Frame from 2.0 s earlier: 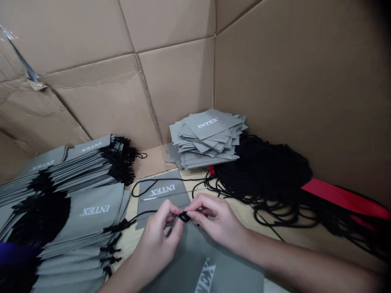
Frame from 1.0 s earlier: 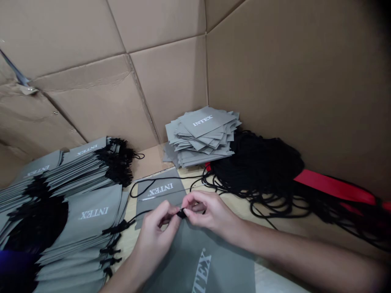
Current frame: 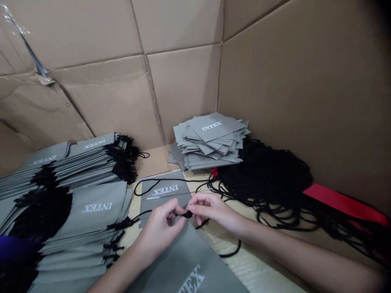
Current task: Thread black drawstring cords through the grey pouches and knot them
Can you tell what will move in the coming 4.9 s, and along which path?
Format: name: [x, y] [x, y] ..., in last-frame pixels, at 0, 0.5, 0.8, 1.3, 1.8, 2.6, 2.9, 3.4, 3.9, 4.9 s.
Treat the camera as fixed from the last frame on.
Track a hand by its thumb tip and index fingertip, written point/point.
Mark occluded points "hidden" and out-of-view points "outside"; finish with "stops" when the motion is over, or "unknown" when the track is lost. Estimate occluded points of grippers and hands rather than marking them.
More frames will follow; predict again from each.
grey INTEX pouch: [186, 267] [176, 270] [176, 269] [178, 270] [175, 270] [177, 268] [170, 273] [173, 269] [177, 266] [177, 269]
left hand: [184, 218]/[182, 220] [183, 220]/[181, 220] [180, 215]/[182, 214] [184, 215]/[182, 220] [185, 214]/[189, 218] [183, 213]/[186, 219] [183, 219]/[185, 228] [182, 210]/[177, 223] [182, 208]/[180, 221] [188, 215]/[181, 229]
right hand: [188, 209]/[189, 214] [189, 207]/[184, 201] [187, 211]/[187, 212] [188, 212]/[192, 210] [192, 206]/[195, 207] [188, 210]/[194, 211] [189, 207]/[197, 209] [191, 201]/[188, 205] [188, 209]/[191, 216] [188, 223]/[189, 220]

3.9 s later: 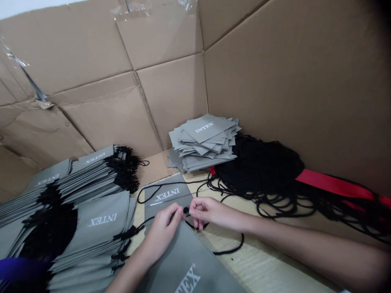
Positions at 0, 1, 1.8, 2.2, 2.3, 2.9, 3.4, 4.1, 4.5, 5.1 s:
grey INTEX pouch: [183, 265] [183, 267] [164, 272] [185, 274] [185, 273] [176, 270] [173, 270] [164, 270] [161, 276] [130, 282]
black drawstring cord: [186, 211] [189, 218] [193, 223] [198, 232] [199, 232] [190, 203] [183, 218] [194, 214] [201, 232] [165, 218]
left hand: [183, 208]/[183, 221] [189, 214]/[184, 229] [196, 223]/[190, 235] [200, 224]/[192, 248] [201, 228]/[191, 253] [191, 206]/[193, 214] [193, 212]/[195, 224] [193, 214]/[192, 229] [202, 231]/[201, 244] [166, 218]/[166, 230]
right hand: [188, 208]/[193, 215] [190, 222]/[190, 219] [195, 229]/[196, 220] [201, 236]/[202, 225] [204, 239]/[205, 226] [198, 186]/[189, 194] [191, 212]/[200, 221] [191, 203]/[206, 232] [199, 227]/[218, 252] [197, 208]/[189, 202]

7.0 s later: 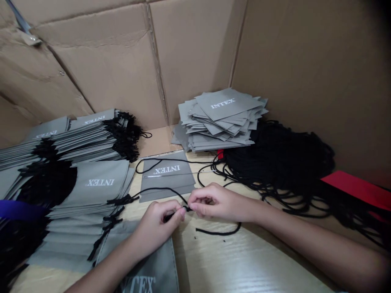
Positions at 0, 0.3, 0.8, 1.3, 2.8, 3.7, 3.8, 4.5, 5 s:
grey INTEX pouch: [145, 267] [141, 271] [137, 272] [138, 271] [150, 272] [94, 178] stops
black drawstring cord: [186, 209] [190, 216] [187, 226] [184, 209] [179, 204] hidden hidden hidden hidden
black drawstring cord: [238, 228] [238, 228] [238, 228] [238, 228] [238, 228] [238, 228] [238, 228] [217, 193] [207, 183]
long metal threading needle: [164, 176] [164, 176] [164, 176] [164, 176] [164, 176] [164, 176] [164, 176] [177, 169] [175, 172]
left hand: [186, 210]/[180, 225] [186, 214]/[177, 229] [184, 218]/[179, 230] [183, 204]/[177, 222] [173, 224]/[185, 205] [104, 186]/[109, 191] [126, 186]/[129, 195] [155, 193]/[153, 196] [129, 163]/[145, 165]
right hand: [192, 207]/[194, 214] [202, 220]/[203, 225] [193, 228]/[204, 231] [196, 199]/[199, 212] [185, 198]/[197, 208] [198, 177]/[194, 172] [197, 176]/[196, 173] [205, 167]/[208, 173] [204, 169]/[206, 175]

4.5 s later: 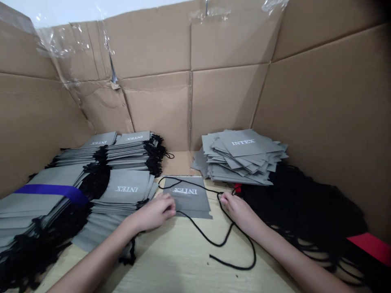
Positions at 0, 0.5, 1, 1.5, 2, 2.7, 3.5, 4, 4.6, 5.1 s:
black drawstring cord: [232, 225] [223, 213] [217, 211] [205, 228] [199, 228] [199, 204] [197, 204] [195, 204] [196, 203] [215, 211]
long metal threading needle: [195, 193] [194, 195] [193, 197] [176, 222] [171, 230] [189, 194] [190, 197] [188, 200] [196, 213] [204, 228]
left hand: [175, 210]/[173, 213] [160, 179]/[172, 184] [166, 186]/[173, 194] [175, 198]/[186, 219] [161, 183]/[158, 192] [165, 184]/[166, 188] [166, 188]/[168, 187] [166, 188]/[168, 187] [163, 184]/[165, 192] [181, 203]/[179, 213]
right hand: [222, 197]/[223, 205] [221, 199]/[222, 206] [220, 203]/[221, 209] [217, 226]/[213, 230] [216, 238]/[203, 235] [218, 209]/[213, 215] [217, 212]/[213, 220] [216, 212]/[212, 218] unknown

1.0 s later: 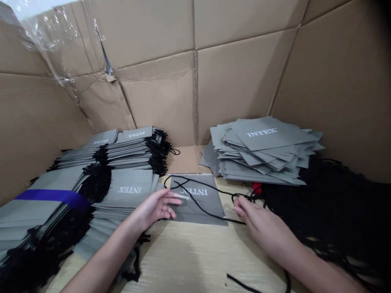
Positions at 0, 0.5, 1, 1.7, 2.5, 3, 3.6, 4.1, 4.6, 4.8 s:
black drawstring cord: [235, 221] [220, 244] [212, 247] [213, 216] [210, 215] [208, 215] [209, 215] [236, 224] [248, 229] [251, 230]
long metal threading needle: [203, 202] [183, 234] [178, 245] [199, 199] [200, 202] [198, 206] [208, 223] [220, 243] [241, 259] [235, 259]
left hand: [171, 189]/[180, 197] [182, 204]/[197, 230] [166, 185]/[162, 197] [170, 188]/[172, 191] [172, 191]/[174, 189] [171, 191]/[174, 190] [168, 188]/[170, 196] [190, 211]/[188, 222] [204, 224]/[197, 234] unknown
right hand: [237, 207]/[239, 214] [236, 239]/[231, 244] [236, 255]/[218, 250] [236, 216]/[229, 222] [234, 220]/[230, 228] [233, 220]/[228, 226] unknown

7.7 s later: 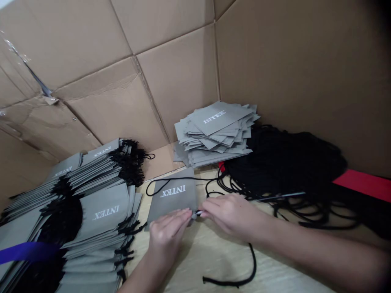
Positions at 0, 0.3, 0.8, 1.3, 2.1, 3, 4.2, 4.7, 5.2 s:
grey INTEX pouch: [173, 196] [170, 198] [169, 202] [163, 204] [169, 199] [175, 209] [170, 209] [179, 209] [181, 207]
black drawstring cord: [253, 255] [254, 258] [253, 259] [237, 230] [222, 219] [225, 222] [219, 217] stops
long metal threading needle: [260, 199] [256, 201] [251, 203] [198, 210] [201, 192] hidden [205, 195] hidden hidden
left hand: [189, 216]/[193, 215] [184, 217]/[191, 214] [187, 218]/[193, 213] [181, 214]/[187, 212] [137, 205]/[143, 204] [148, 208]/[153, 207] [143, 204]/[147, 204] [152, 208]/[155, 208] [153, 208]/[155, 208]
right hand: [204, 212]/[209, 216] [203, 214]/[206, 213] [206, 214]/[208, 214] [209, 202]/[212, 201] [211, 189]/[208, 193] [204, 197]/[203, 195] [216, 189]/[216, 196] [205, 194]/[210, 198] [206, 196]/[215, 201]

